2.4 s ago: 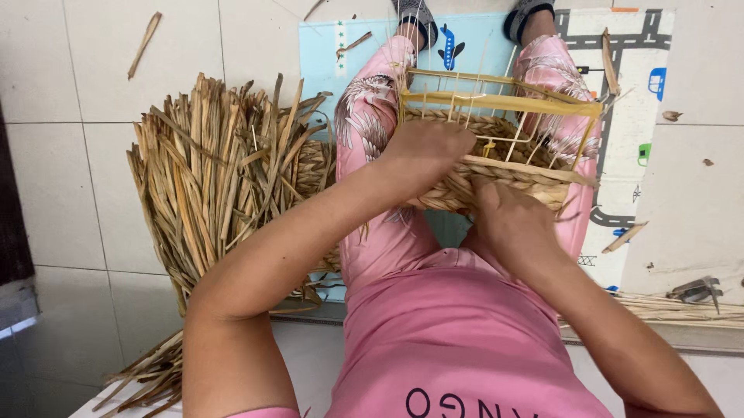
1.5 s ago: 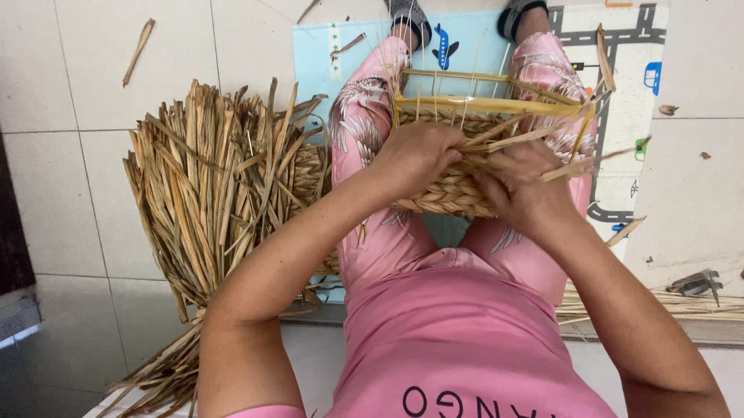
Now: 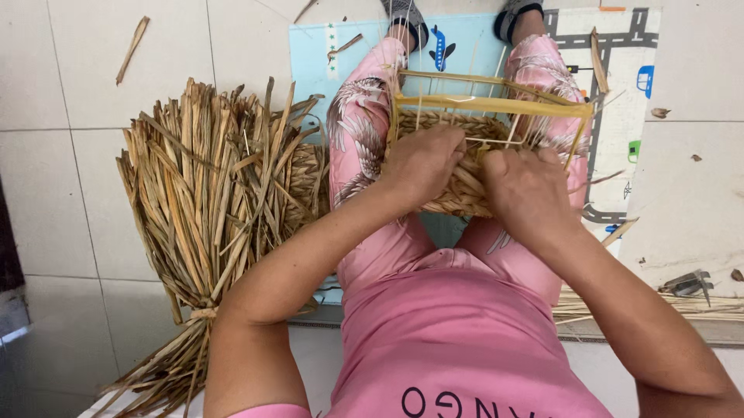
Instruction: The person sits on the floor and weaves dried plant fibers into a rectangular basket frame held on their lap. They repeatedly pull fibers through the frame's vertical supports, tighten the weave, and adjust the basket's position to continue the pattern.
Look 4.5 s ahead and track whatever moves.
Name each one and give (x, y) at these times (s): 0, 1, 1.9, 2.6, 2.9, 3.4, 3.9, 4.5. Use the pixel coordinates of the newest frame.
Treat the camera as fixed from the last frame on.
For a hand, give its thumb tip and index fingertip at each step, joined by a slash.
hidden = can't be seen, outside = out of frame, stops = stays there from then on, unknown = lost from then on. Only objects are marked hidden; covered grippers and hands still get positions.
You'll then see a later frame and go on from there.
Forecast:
left hand: (458, 150)/(456, 147) (462, 168)/(468, 156) (472, 165)/(469, 161) (460, 160)/(462, 146) (458, 159)/(461, 145) (461, 157)/(457, 149) (464, 160)/(468, 153) (469, 164)/(471, 158)
right hand: (493, 175)/(498, 171) (485, 190)/(490, 175) (495, 185)/(493, 182) (486, 167)/(485, 156) (481, 162)/(480, 156) (478, 160)/(486, 154) (489, 163)/(495, 161) (547, 181)/(548, 183)

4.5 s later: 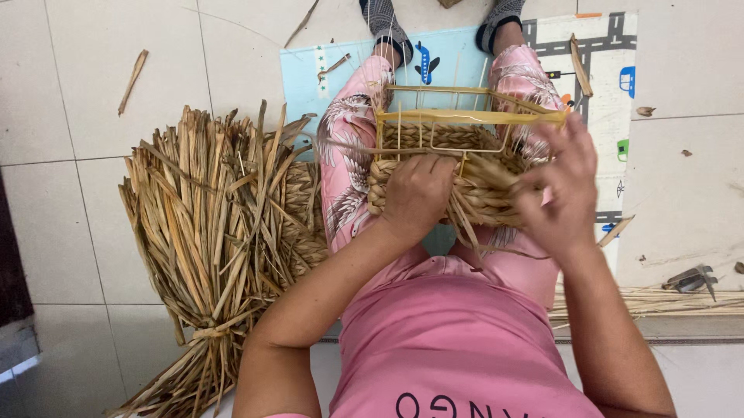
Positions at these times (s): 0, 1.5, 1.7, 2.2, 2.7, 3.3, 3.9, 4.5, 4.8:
woven basket with yellow frame: (463, 154) (464, 151) (466, 155) (463, 151) (457, 143) (449, 145) stops
left hand: (449, 171)/(450, 165) (447, 165)/(447, 165) (453, 171)/(455, 162) (483, 169)/(480, 168) (475, 183)/(477, 179) (468, 179)/(468, 175) (458, 189)/(464, 182) (463, 200)/(467, 190) (460, 196)/(460, 188)
right hand: (524, 183)/(524, 185) (598, 165)/(607, 172) (632, 211)/(622, 224) (666, 255)/(637, 252) (554, 196)/(548, 173) (446, 257)/(457, 222) (532, 203)/(544, 207) (488, 196)/(480, 181) (473, 207)/(470, 197)

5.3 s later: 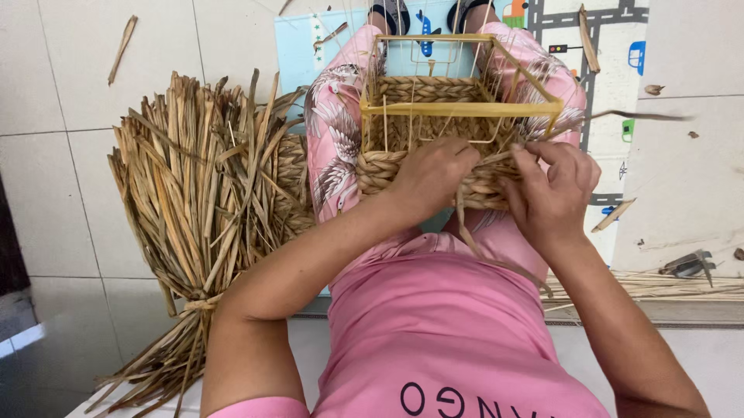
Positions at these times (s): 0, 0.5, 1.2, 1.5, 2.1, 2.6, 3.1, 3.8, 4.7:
woven basket with yellow frame: (453, 125) (463, 125) (446, 125) (466, 123) stops
dried fiber strand: hidden hidden hidden (269, 173) (334, 228) (463, 215) (576, 204) (426, 184) (463, 177)
left hand: (470, 172)/(471, 160) (479, 153)/(474, 143) (318, 210)/(299, 215) (282, 201)/(287, 204) (360, 240)/(350, 202) (311, 190)/(315, 191) (306, 178)/(295, 170) (415, 221)/(415, 211) (407, 197)/(407, 178)
right hand: (507, 178)/(514, 156) (506, 180)/(521, 174) (453, 202)/(458, 190) (467, 208)/(470, 195) (396, 235)/(390, 220) (608, 147)/(608, 167) (641, 122)/(632, 166) (427, 152)/(401, 144) (430, 197)/(413, 171)

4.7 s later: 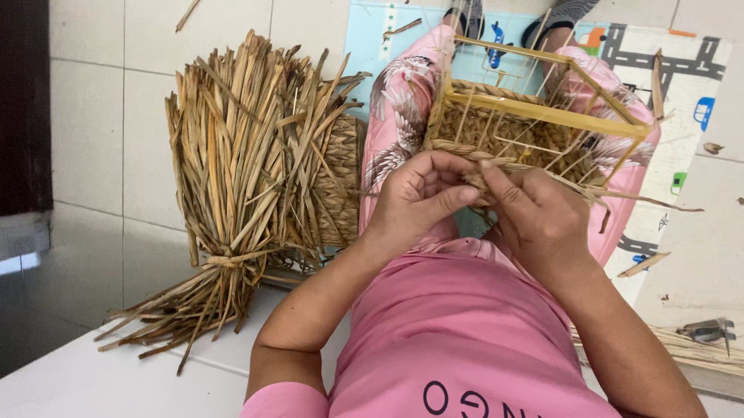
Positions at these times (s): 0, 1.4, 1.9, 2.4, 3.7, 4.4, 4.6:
woven basket with yellow frame: (529, 134) (508, 138) (510, 137) (505, 130) (494, 130) stops
dried fiber strand: (529, 180) (578, 254) (598, 214) (594, 214) hidden hidden hidden
left hand: (464, 189)/(467, 171) (508, 186)/(518, 181) (530, 206)/(547, 202) (527, 189)/(541, 172) (525, 190)/(530, 181) (526, 175)/(527, 164) (527, 183)/(531, 175)
right hand: (486, 194)/(481, 163) (710, 256)/outside (556, 221)/(570, 194) (554, 199)/(565, 191) (558, 218)/(562, 210) (556, 177)/(552, 172) (542, 177)/(543, 165)

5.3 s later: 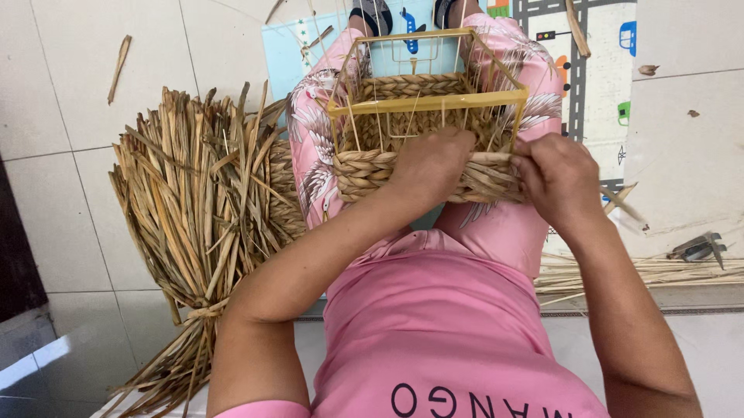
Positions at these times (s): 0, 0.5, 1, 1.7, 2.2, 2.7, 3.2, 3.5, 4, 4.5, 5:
woven basket with yellow frame: (425, 118) (423, 119) (427, 123) (424, 115) (425, 125) (428, 122) (422, 121) (423, 123) (424, 123) (439, 121) (446, 120)
left hand: (459, 156)/(460, 151) (480, 160)/(481, 153) (486, 160)/(486, 150) (486, 155)/(494, 141) (493, 154)/(492, 148) (498, 153)/(498, 149) (502, 161)/(498, 150) (497, 151)/(494, 150) (496, 161)/(505, 140) (505, 157)/(512, 148) (475, 166)/(482, 144)
right hand: (514, 160)/(523, 151) (504, 189)/(518, 174) (524, 172)/(533, 164) (521, 170)/(506, 165) (599, 162)/(610, 118) (520, 170)/(529, 168) (521, 169)/(536, 167) (580, 141)/(603, 132) (536, 135)/(537, 126) (537, 128)/(541, 124) (618, 161)/(627, 158)

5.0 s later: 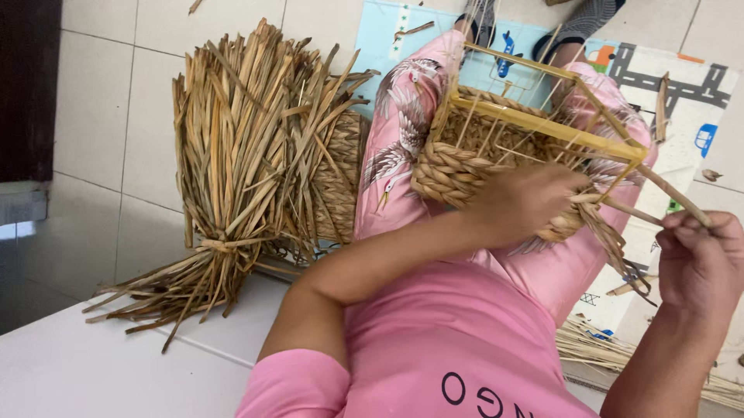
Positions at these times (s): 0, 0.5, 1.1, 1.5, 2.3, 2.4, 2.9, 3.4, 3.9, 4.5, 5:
woven basket with yellow frame: (529, 142) (540, 144) (540, 144) (540, 144) (540, 144) (540, 144) (540, 144) (520, 139) (505, 136) (493, 127) (493, 130)
long dried fiber strand: hidden hidden (288, 175) (231, 189) (434, 97) (492, 115) (599, 204) (713, 224) (642, 222) hidden hidden
left hand: (552, 193)/(569, 174) (333, 161)/(330, 147) (297, 160)/(295, 153) (204, 144)/(198, 135) (458, 165)/(457, 151) (481, 175)/(483, 157) (480, 157)/(483, 144) (580, 186)/(569, 193) (626, 192)/(608, 191) (566, 178)/(571, 170) (565, 193)/(578, 187)
right hand: (677, 238)/(689, 238) (688, 211)/(684, 222) outside/(734, 251) (718, 235)/(693, 245) (492, 237)/(492, 222) (485, 240)/(485, 230) (706, 263)/(712, 260) unknown

